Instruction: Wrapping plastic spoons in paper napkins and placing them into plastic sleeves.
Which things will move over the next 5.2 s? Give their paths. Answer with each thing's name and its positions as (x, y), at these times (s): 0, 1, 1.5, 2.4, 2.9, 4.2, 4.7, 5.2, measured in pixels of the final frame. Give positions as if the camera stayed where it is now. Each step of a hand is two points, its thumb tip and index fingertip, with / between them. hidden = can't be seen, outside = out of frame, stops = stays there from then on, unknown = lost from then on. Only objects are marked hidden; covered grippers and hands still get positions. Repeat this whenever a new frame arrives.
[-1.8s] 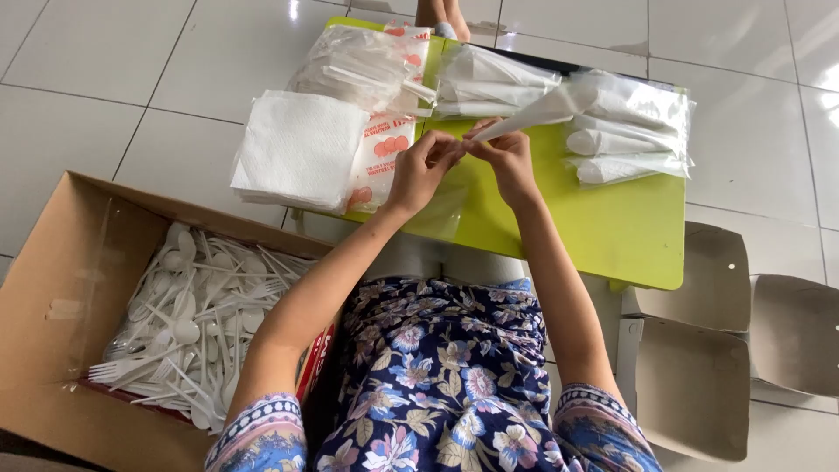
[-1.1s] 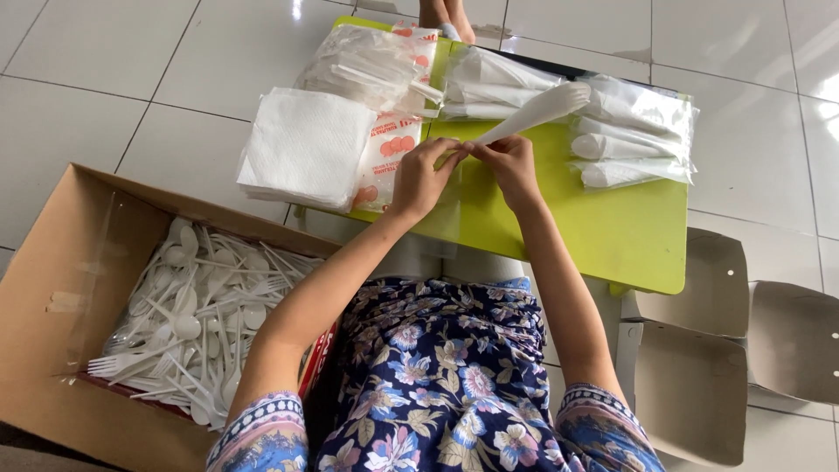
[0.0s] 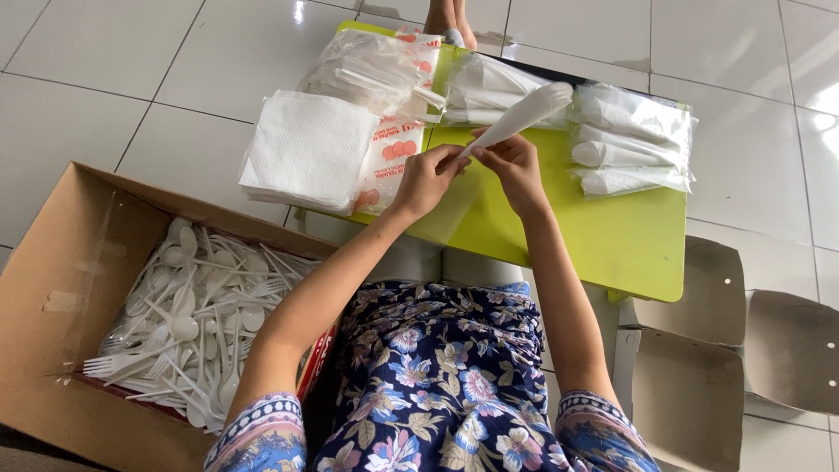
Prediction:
napkin-wrapped cutlery bundle: (519, 117) (488, 144) (463, 163) (453, 210) (450, 183) (520, 126) (565, 36) (546, 63)
clear plastic sleeve: (443, 207) (455, 208) (454, 203) (454, 216) (461, 189) (531, 132) (561, 42) (544, 71)
left hand: (469, 160)/(470, 152) (473, 181)/(472, 171) (476, 185)/(474, 157) (466, 162)/(452, 132) (434, 122)/(429, 113) (469, 154)/(474, 149) (499, 34)/(499, 21) (480, 58)/(482, 13)
right hand: (469, 152)/(472, 134) (523, 121)/(532, 119) (497, 129)/(506, 125) (452, 158)/(450, 131) (458, 179)/(460, 166) (560, 154)/(563, 171) (576, 179)/(575, 189) (579, 158)/(588, 149)

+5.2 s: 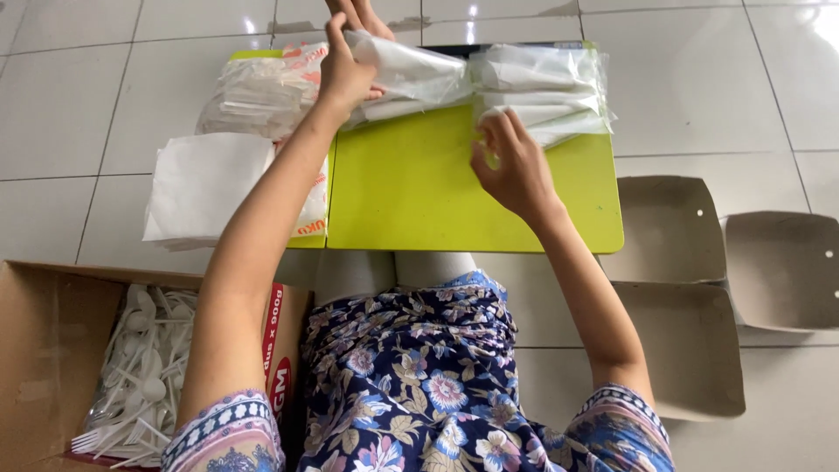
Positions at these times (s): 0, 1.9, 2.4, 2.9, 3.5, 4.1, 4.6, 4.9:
napkin-wrapped cutlery bundle: (400, 60) (419, 88) stops
clear plastic sleeve: (412, 66) (427, 90) stops
white plastic fork and spoon pair: hidden hidden hidden hidden (119, 295) (88, 291) (79, 297) (70, 303)
right hand: (478, 146)/(482, 135) (149, 351)/(145, 354) (188, 321)/(183, 319) (184, 323)/(195, 317) (175, 296)/(170, 296) (131, 303)/(144, 313) (140, 305)/(156, 307) (128, 307)/(154, 309)

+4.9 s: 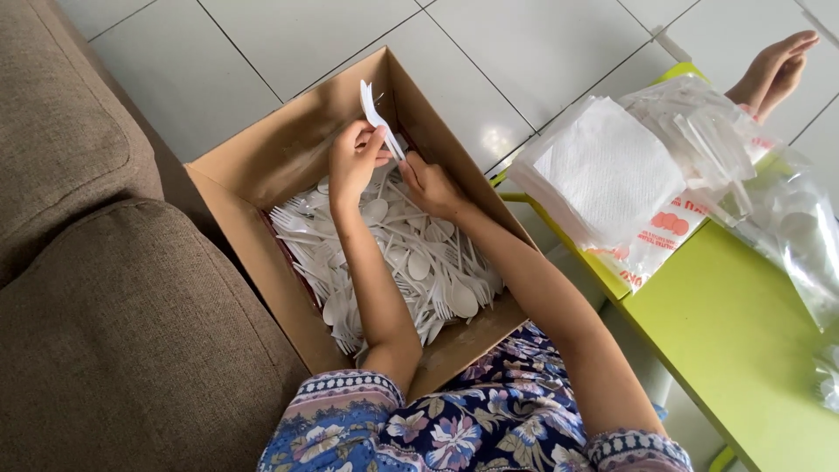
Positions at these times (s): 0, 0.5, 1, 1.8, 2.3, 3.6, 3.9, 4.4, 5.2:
white plastic fork and spoon pair: (381, 123) (385, 140) (376, 144) (354, 166) (349, 155) (723, 268) (666, 254) outside outside
thin white paper napkin: (608, 170) (608, 170) (608, 170) (608, 170) (608, 170) (608, 170) (621, 171) (658, 157) outside
left hand: (385, 128)/(382, 125) (388, 146)/(373, 120) (366, 112)/(379, 115) (312, 117)/(323, 98) (281, 127)/(329, 130) (638, 232)/(644, 181) (640, 233)/(639, 194) (653, 201)/(655, 192) outside
right hand: (403, 162)/(409, 177) (396, 176)/(404, 183) (385, 182)/(388, 184) (384, 187)/(376, 185) (386, 182)/(379, 174) (728, 310)/(730, 297) (685, 300)/(678, 290) outside outside

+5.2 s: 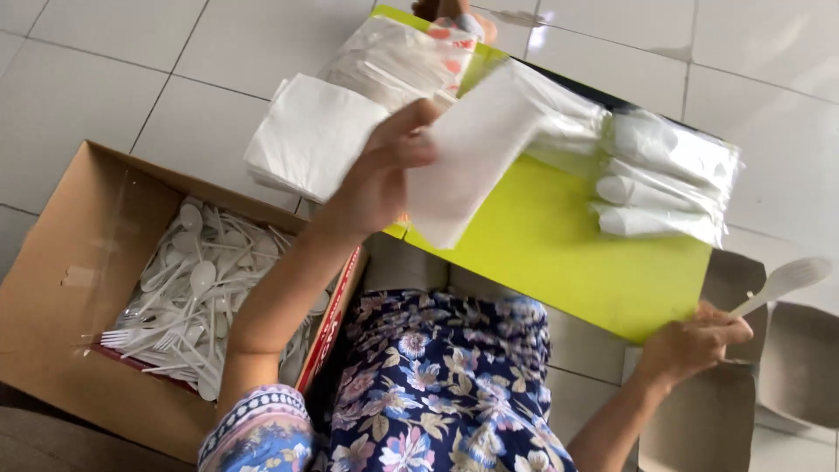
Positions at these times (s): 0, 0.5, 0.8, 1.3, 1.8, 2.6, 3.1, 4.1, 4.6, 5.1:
white plastic fork and spoon pair: (773, 288) (495, 214) (491, 197) (498, 200) (492, 211) (487, 214) (483, 214) (481, 213) (478, 211) (508, 218)
thin white paper napkin: (472, 155) (512, 227) (521, 231) stops
white paper napkin: (315, 134) (315, 134) (315, 134) (315, 134) (323, 134) (333, 136) (332, 118) (323, 117) (310, 117) (255, 88)
left hand: (436, 152)/(441, 142) (465, 187)/(492, 164) (451, 188)/(473, 154) (360, 176)/(347, 157) (353, 173)/(352, 175) (353, 158)/(344, 150) (323, 136)/(317, 112) (333, 118)/(311, 100) (320, 93)/(318, 101) (289, 54)/(290, 48)
right hand: (724, 322)/(721, 316) (519, 249)/(511, 250) (512, 233)/(510, 231) (525, 232)/(521, 227) (517, 237)/(514, 232) (516, 239)/(515, 233) (514, 238)/(512, 233) (514, 237)/(507, 230) (512, 238)/(504, 221) (529, 235)/(525, 233)

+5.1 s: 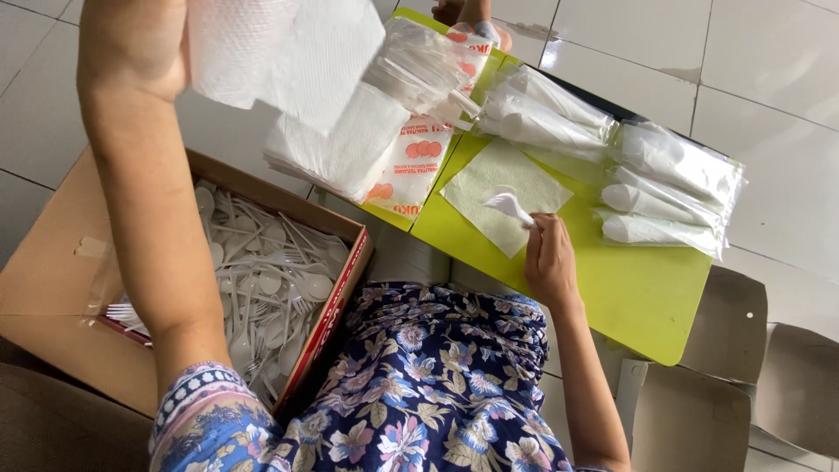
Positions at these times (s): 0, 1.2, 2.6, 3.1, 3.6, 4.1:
white plastic fork and spoon pair: (514, 211) (548, 158) (600, 155) (647, 138) (644, 133) (611, 119)
white paper napkin: (288, 52) (475, 272) (478, 245) (482, 216) (479, 224) (505, 247)
left hand: (320, 27)/(321, 22) (481, 218)/(495, 199) (480, 218)/(501, 179) (469, 194)/(476, 177) (466, 205)/(490, 169) (508, 224)/(508, 213)
right hand: (533, 229)/(529, 227) (554, 193)/(517, 198) (490, 222)/(540, 207) (522, 201)/(577, 192) (524, 205)/(579, 190) (526, 210)/(566, 191)

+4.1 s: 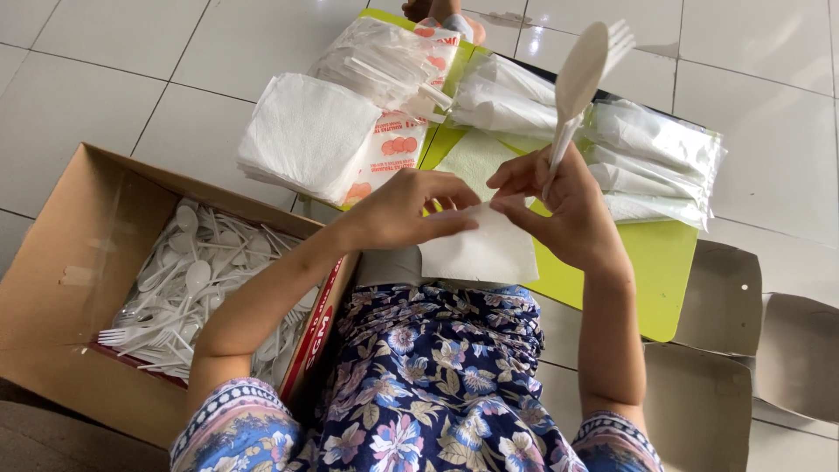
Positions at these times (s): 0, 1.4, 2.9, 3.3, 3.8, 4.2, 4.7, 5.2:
white plastic fork and spoon pair: (572, 108) (680, 120) (600, 75) (447, 193) (498, 161) (485, 174) (481, 187) (487, 219)
thin white paper napkin: (475, 160) (333, 147) (312, 137) stops
white paper napkin: (480, 244) (538, 211) (507, 204) (477, 190) (488, 200) (489, 199) (488, 192) (488, 192)
left hand: (482, 221)/(482, 210) (312, 130)/(308, 123) (485, 175)/(490, 168) (461, 205)/(445, 155) (475, 226)/(467, 199) (468, 220)/(469, 194) (472, 205)/(471, 203) (476, 217)/(477, 220)
right hand: (499, 206)/(535, 183) (581, 210)/(628, 194) (544, 176)/(574, 135) (477, 227)/(487, 215) (508, 197)/(522, 190) (530, 198)/(515, 185) (532, 207)/(518, 196) (516, 229)/(498, 217)

